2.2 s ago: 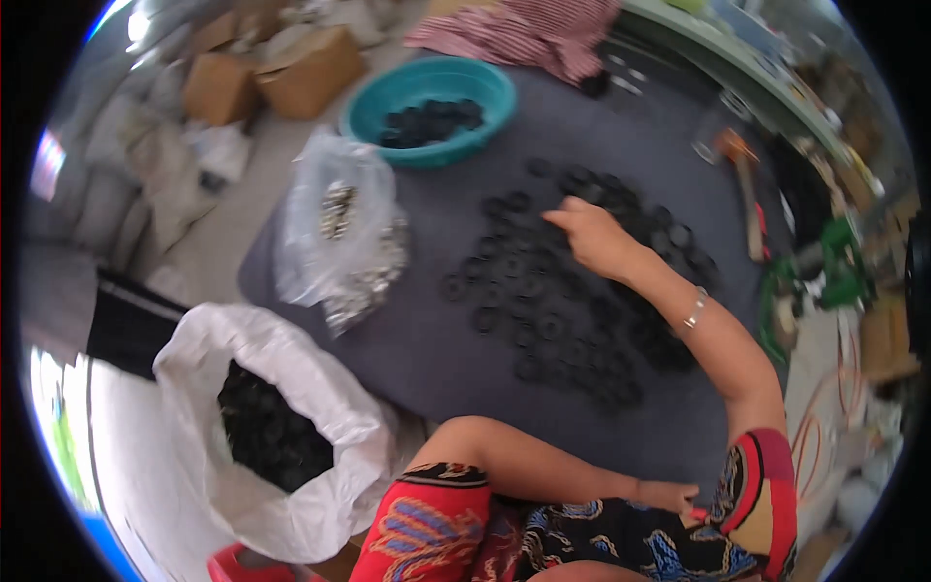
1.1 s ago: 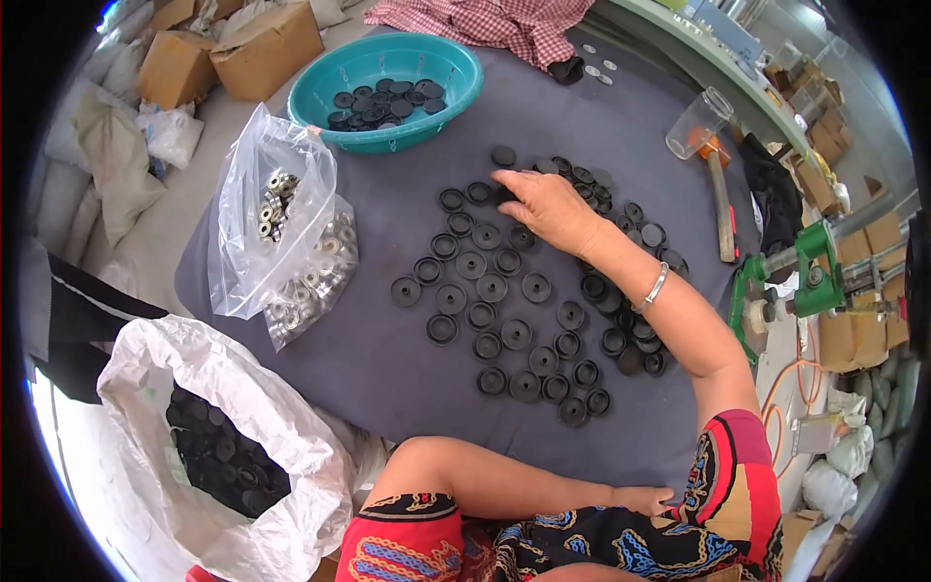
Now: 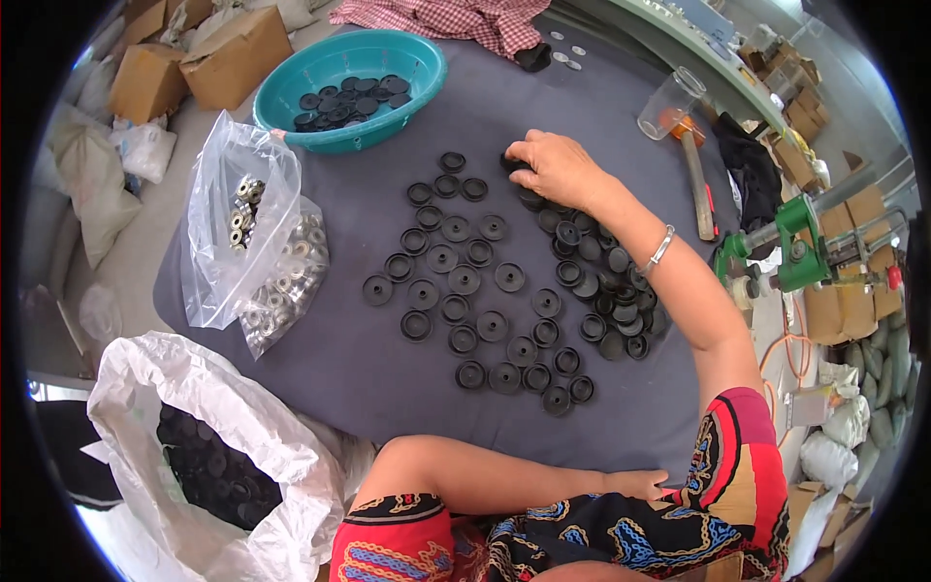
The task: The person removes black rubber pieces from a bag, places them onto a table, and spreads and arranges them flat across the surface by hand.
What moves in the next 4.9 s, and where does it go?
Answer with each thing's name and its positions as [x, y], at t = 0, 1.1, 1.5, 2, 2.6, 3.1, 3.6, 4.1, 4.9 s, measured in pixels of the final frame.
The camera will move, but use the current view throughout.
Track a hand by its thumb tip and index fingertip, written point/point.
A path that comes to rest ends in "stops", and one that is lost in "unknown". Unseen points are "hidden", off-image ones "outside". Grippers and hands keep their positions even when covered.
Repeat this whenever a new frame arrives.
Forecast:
black rubber disc: [514, 160] [474, 138] stops
black rubber disc: hidden [515, 154] [510, 152] [491, 158] stops
left hand: [649, 499]/[641, 502] [652, 498]/[650, 500] [653, 496]/[645, 494] [649, 498]/[650, 500] [653, 497]/[652, 495] [658, 496]/[652, 493] [650, 497]/[647, 492] [665, 489]/[650, 500] [656, 496]/[651, 495]
right hand: [515, 175]/[515, 160] [511, 165]/[513, 147] [511, 149]/[514, 145] [540, 143]/[535, 137] [511, 183]/[512, 161] [537, 182]/[538, 173] [540, 214]/[540, 201] [558, 216]/[553, 209] [559, 190]/[563, 173]

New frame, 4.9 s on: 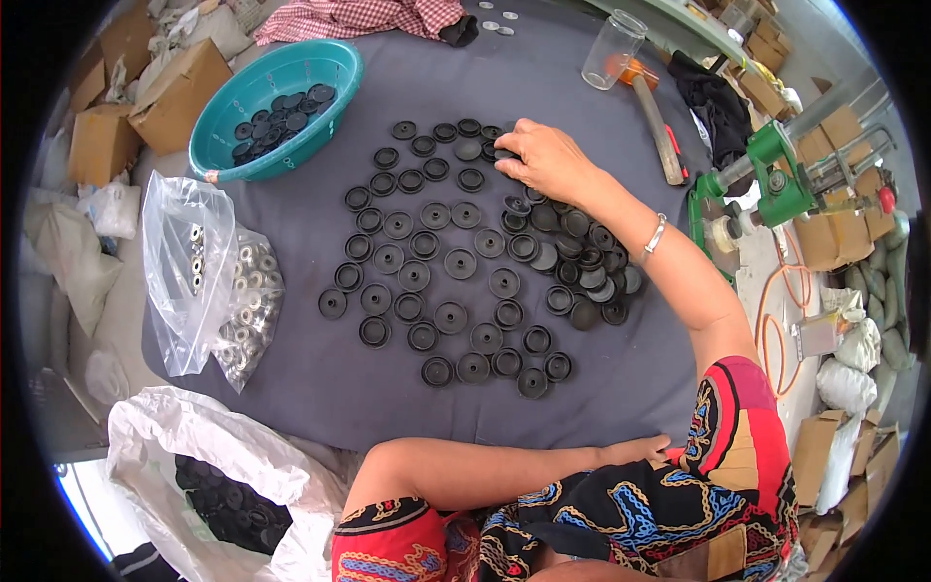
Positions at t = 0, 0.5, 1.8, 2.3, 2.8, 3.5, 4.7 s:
black rubber disc: [467, 148] [467, 148] [467, 148] [445, 114] [433, 115] [433, 115] hidden
left hand: [667, 457]/[663, 456] [664, 446]/[665, 460] [661, 446]/[657, 446] [667, 457]/[661, 452] [663, 452]/[660, 453] [674, 452]/[665, 456] [471, 369]/[494, 374]
right hand: [501, 163]/[503, 144] [527, 113]/[530, 124] [487, 138]/[476, 125] [452, 110]/[445, 102] [462, 89]/[456, 86] [514, 167]/[519, 156] [506, 182]/[503, 166]

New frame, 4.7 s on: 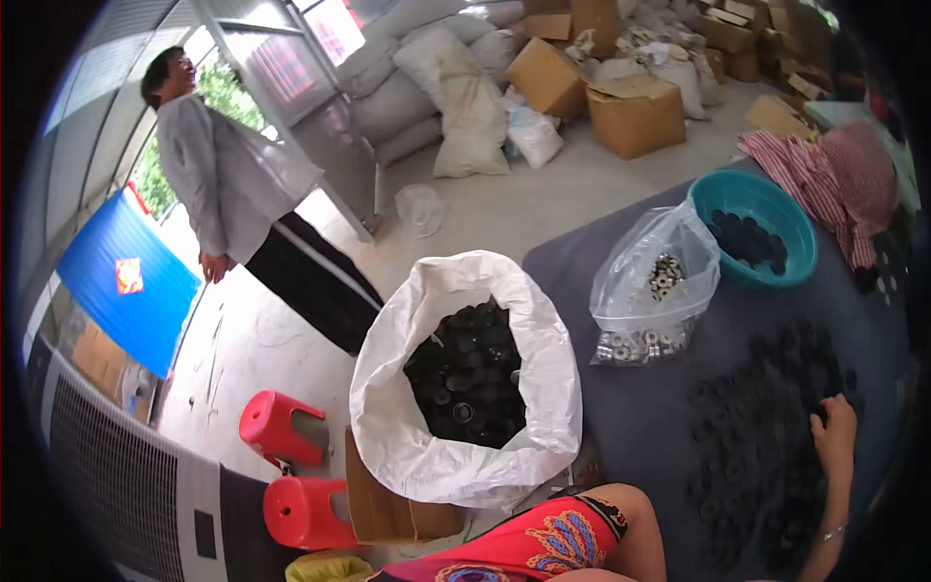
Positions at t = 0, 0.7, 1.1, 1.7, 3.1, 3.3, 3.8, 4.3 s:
left hand: [682, 506]/[681, 525] [694, 502]/[696, 521] [687, 514]/[692, 532] outside outside outside outside outside
right hand: [818, 418]/[826, 405] [817, 439]/[826, 423] [818, 430]/[828, 408] [807, 423]/[826, 396] [755, 365]/[780, 327] [746, 371]/[774, 323] [720, 379]/[740, 329] [816, 342]/[835, 322]

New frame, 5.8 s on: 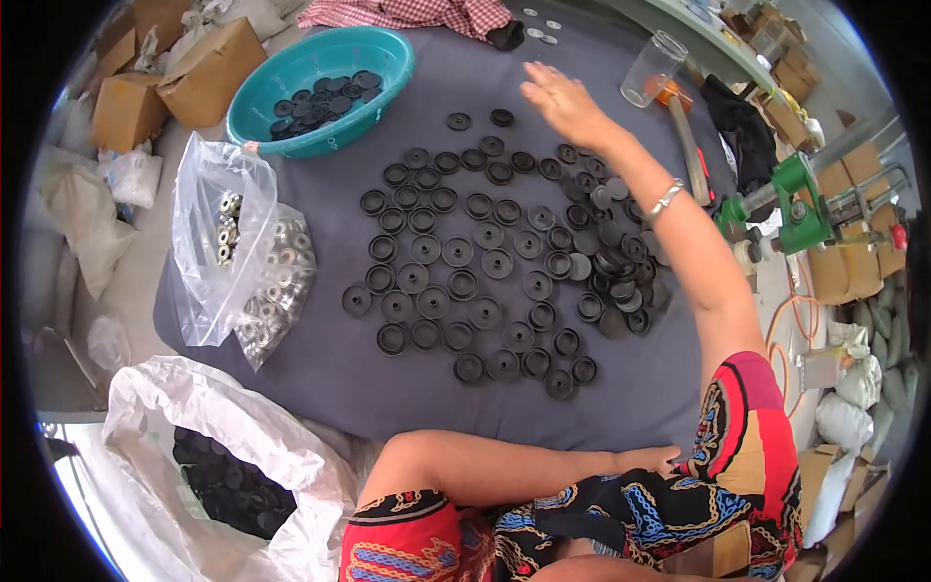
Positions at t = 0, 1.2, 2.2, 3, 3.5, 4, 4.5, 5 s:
left hand: [670, 482]/[671, 470] [676, 474]/[666, 477] [681, 450]/[665, 477] [673, 475]/[665, 475] [674, 460]/[678, 483] [667, 456]/[674, 485] [664, 469]/[664, 475] [672, 480]/[681, 476]
right hand: [516, 96]/[523, 69] [542, 189]/[529, 165] [560, 188]/[556, 178] [606, 205]/[599, 191] [613, 147]/[608, 144] [565, 133]/[543, 122] [514, 113]/[509, 92] [443, 145]/[446, 112]

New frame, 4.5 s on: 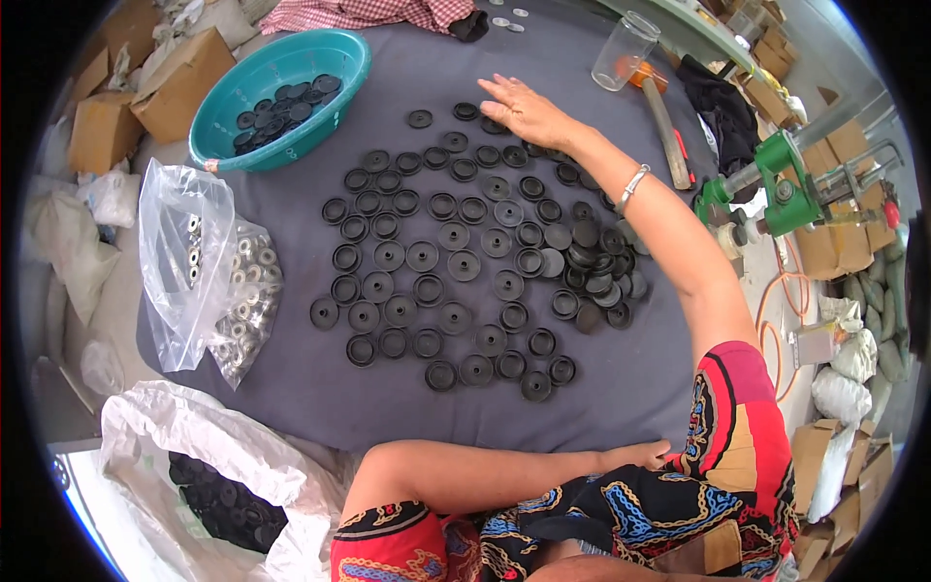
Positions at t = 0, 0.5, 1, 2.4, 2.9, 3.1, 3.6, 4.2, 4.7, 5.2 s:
black rubber disc: [551, 262] [551, 262] [551, 262] [551, 262] [551, 262] [551, 262] [545, 261] [604, 335] [577, 355] [574, 348]
left hand: [659, 459]/[660, 465] [668, 470]/[677, 465] [669, 445]/[670, 473] [658, 431]/[676, 470] [657, 441]/[679, 473] [661, 447]/[676, 473] [649, 472]/[648, 468] [621, 470]/[616, 466] [442, 413]/[444, 394] [341, 342]/[302, 327]
right hand: [483, 105]/[478, 84] [411, 144]/[414, 109] [583, 155]/[575, 138] [575, 200]/[568, 188] [576, 264]/[564, 240] [558, 272]/[549, 242] [553, 272]/[544, 259] [597, 355]/[604, 331] [593, 373]/[604, 362] [582, 301]/[585, 283]

